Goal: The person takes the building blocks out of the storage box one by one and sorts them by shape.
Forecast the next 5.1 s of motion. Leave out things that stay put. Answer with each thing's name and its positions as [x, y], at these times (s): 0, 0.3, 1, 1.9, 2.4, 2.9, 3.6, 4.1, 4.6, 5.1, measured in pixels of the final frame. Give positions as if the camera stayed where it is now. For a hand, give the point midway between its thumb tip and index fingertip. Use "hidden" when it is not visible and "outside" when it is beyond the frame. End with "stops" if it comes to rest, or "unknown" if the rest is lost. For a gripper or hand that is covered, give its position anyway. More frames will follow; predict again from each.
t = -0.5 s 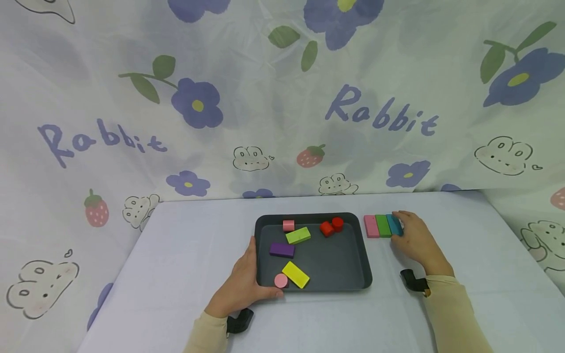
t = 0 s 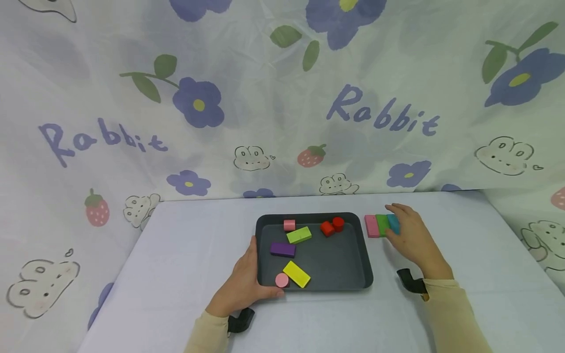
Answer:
yellow rectangular block: [297, 275] [297, 275] [297, 275] [297, 275] [297, 275] [296, 272] [297, 271] [300, 269] [301, 267] [304, 261]
right hand: [379, 219] [370, 219] [342, 228] [300, 256] [285, 268] [283, 277] [286, 275] [290, 274] [292, 272] [293, 263]

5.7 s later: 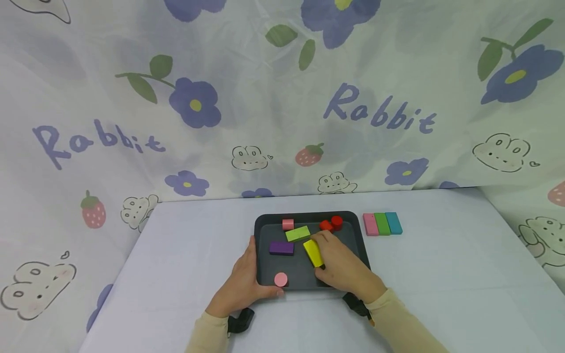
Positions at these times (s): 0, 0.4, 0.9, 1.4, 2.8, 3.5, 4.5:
yellow rectangular block: [313, 253] [322, 248] [332, 242] [346, 233] [381, 220] [395, 217] [405, 217]
right hand: [305, 256] [312, 250] [323, 244] [338, 236] [374, 221] [388, 219] [398, 219]

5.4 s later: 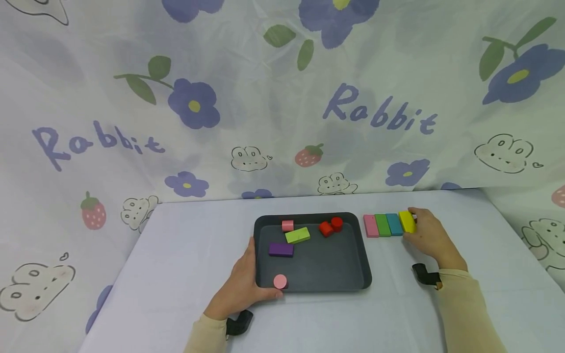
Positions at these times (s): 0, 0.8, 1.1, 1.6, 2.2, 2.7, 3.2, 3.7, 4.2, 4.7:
right hand: [401, 224] [398, 227] [398, 226] [394, 221] [381, 218] [367, 218] [341, 215] [316, 217] [295, 228] [276, 237]

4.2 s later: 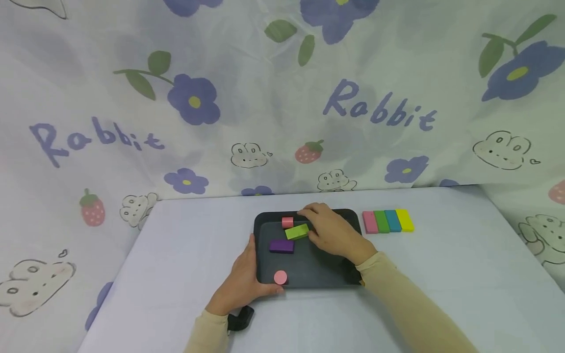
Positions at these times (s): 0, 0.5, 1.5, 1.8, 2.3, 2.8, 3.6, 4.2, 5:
purple rectangular block: [282, 246] [282, 246] [278, 247] [278, 247] [281, 246] [282, 244] [291, 239] [303, 235] [325, 231]
right hand: [295, 224] [276, 234] [269, 247] [271, 246] [273, 247] [272, 247] [278, 241] [290, 238] [313, 231]

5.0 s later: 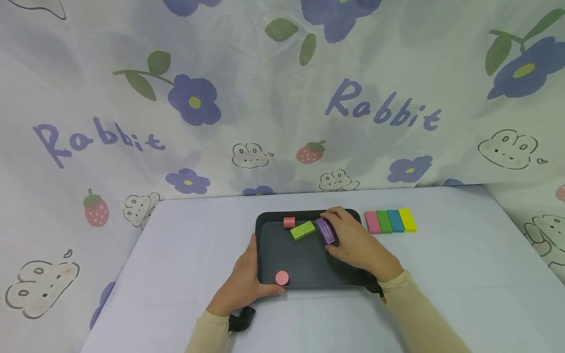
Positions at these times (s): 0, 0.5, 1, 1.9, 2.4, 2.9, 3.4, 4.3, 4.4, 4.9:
purple rectangular block: [327, 231] [338, 228] [353, 225] [385, 218] [402, 216] [412, 216] [421, 216] [423, 220] stops
right hand: [314, 232] [327, 229] [343, 225] [378, 220] [393, 217] [402, 218] [412, 217] [415, 220] stops

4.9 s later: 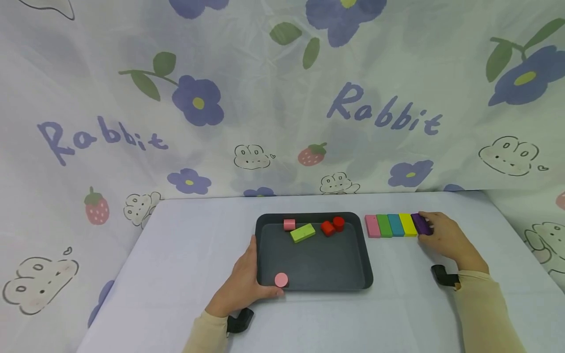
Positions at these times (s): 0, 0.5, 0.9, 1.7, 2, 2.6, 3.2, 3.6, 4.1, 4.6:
right hand: [414, 227] [414, 227] [413, 227] [414, 222] [410, 220] [396, 215] [381, 217] [367, 219] [343, 218] [323, 221]

